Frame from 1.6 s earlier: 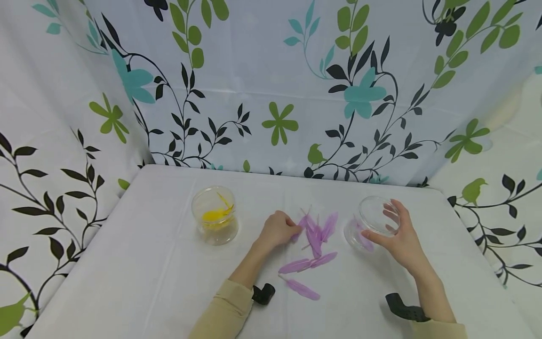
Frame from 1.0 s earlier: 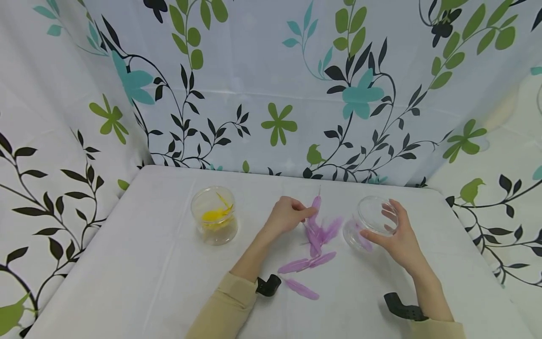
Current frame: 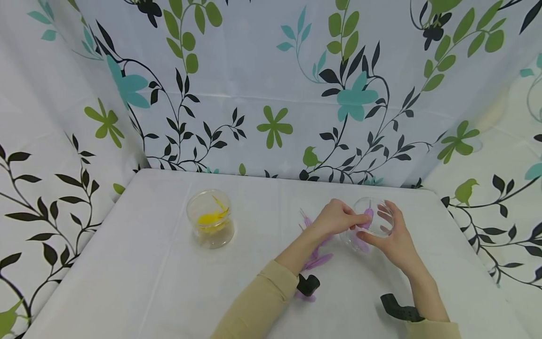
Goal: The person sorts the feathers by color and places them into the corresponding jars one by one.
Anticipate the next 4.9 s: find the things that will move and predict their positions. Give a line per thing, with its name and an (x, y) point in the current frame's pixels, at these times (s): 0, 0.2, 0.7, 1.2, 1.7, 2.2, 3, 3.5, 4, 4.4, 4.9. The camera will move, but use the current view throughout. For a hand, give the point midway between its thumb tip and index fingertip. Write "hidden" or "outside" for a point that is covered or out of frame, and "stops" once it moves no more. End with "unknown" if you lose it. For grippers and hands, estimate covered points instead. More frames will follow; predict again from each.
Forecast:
purple feather: (291, 268) (291, 268) (291, 268) (291, 268) (291, 268) (291, 268) (293, 267) (306, 248) (343, 215) (361, 211) (362, 223)
left hand: (359, 223) (360, 222) (359, 222) (347, 217) (308, 210) (302, 234) (297, 270) (303, 248) (342, 217) (360, 213) (364, 216)

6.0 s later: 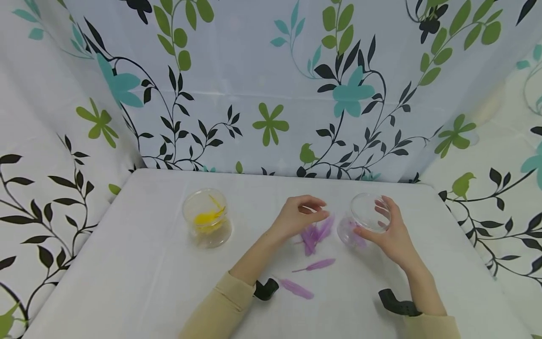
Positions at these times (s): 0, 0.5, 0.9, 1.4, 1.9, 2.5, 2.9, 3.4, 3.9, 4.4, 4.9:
purple feather: (296, 288) (296, 288) (296, 288) (296, 281) (312, 263) (352, 204) (370, 212) (369, 220) hidden hidden hidden
left hand: (323, 210) (299, 259) (281, 277) (272, 275) (290, 245) (325, 195) (346, 200) (353, 205) (326, 205) (300, 217) (297, 228)

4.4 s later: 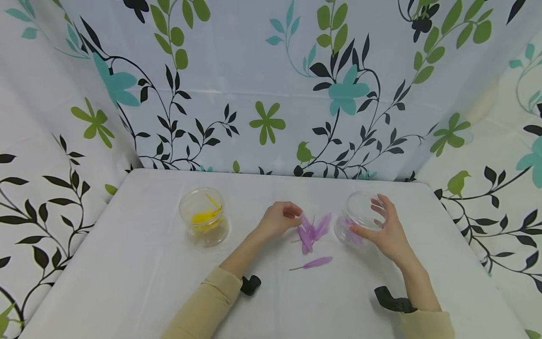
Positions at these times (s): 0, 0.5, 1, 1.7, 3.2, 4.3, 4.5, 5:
purple feather: (305, 239) (305, 238) (311, 229) (320, 202) (366, 215) hidden hidden hidden
left hand: (296, 216) (294, 227) (295, 227) (304, 203) (350, 204) (329, 200) (315, 201) (294, 208)

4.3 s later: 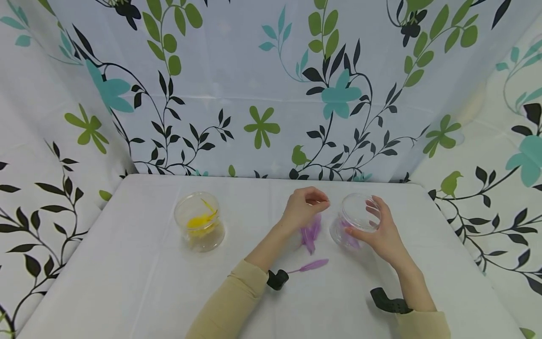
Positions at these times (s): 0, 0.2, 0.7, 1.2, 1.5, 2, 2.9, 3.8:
purple feather: (297, 226) (297, 226) (297, 226) (297, 226) (297, 226) (294, 226) (296, 220) (338, 201)
left hand: (323, 202) (310, 204) (289, 211) (284, 213) (283, 215) (282, 210) (286, 193) (320, 181)

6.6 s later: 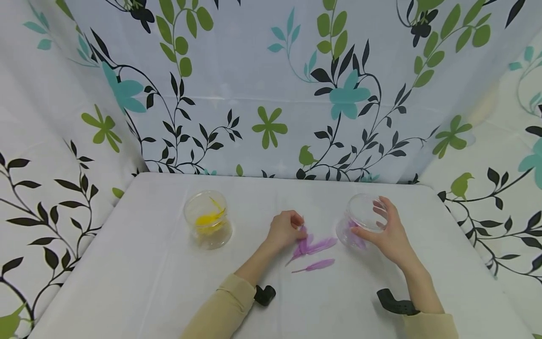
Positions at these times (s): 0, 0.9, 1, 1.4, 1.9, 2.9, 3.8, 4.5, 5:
purple feather: (303, 237) (305, 233) (305, 232) (308, 224) (321, 209) (360, 209) (361, 217) hidden hidden
left hand: (300, 229) (299, 228) (300, 227) (303, 220) (317, 205) (352, 206) (359, 213) (358, 211) (316, 209)

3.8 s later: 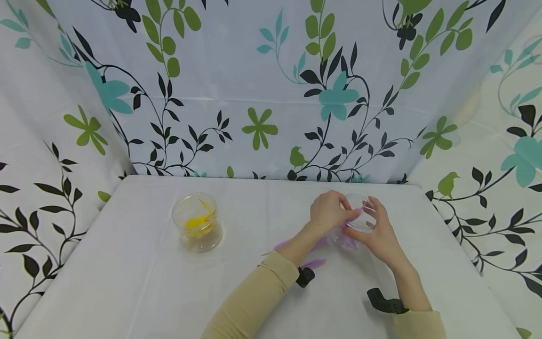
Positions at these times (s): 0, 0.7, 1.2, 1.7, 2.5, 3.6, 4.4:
purple feather: (282, 246) (282, 246) (282, 246) (282, 246) (284, 243) (287, 223) (344, 206)
left hand: (349, 213) (348, 212) (307, 209) (282, 228) (269, 247) (281, 243) (325, 215)

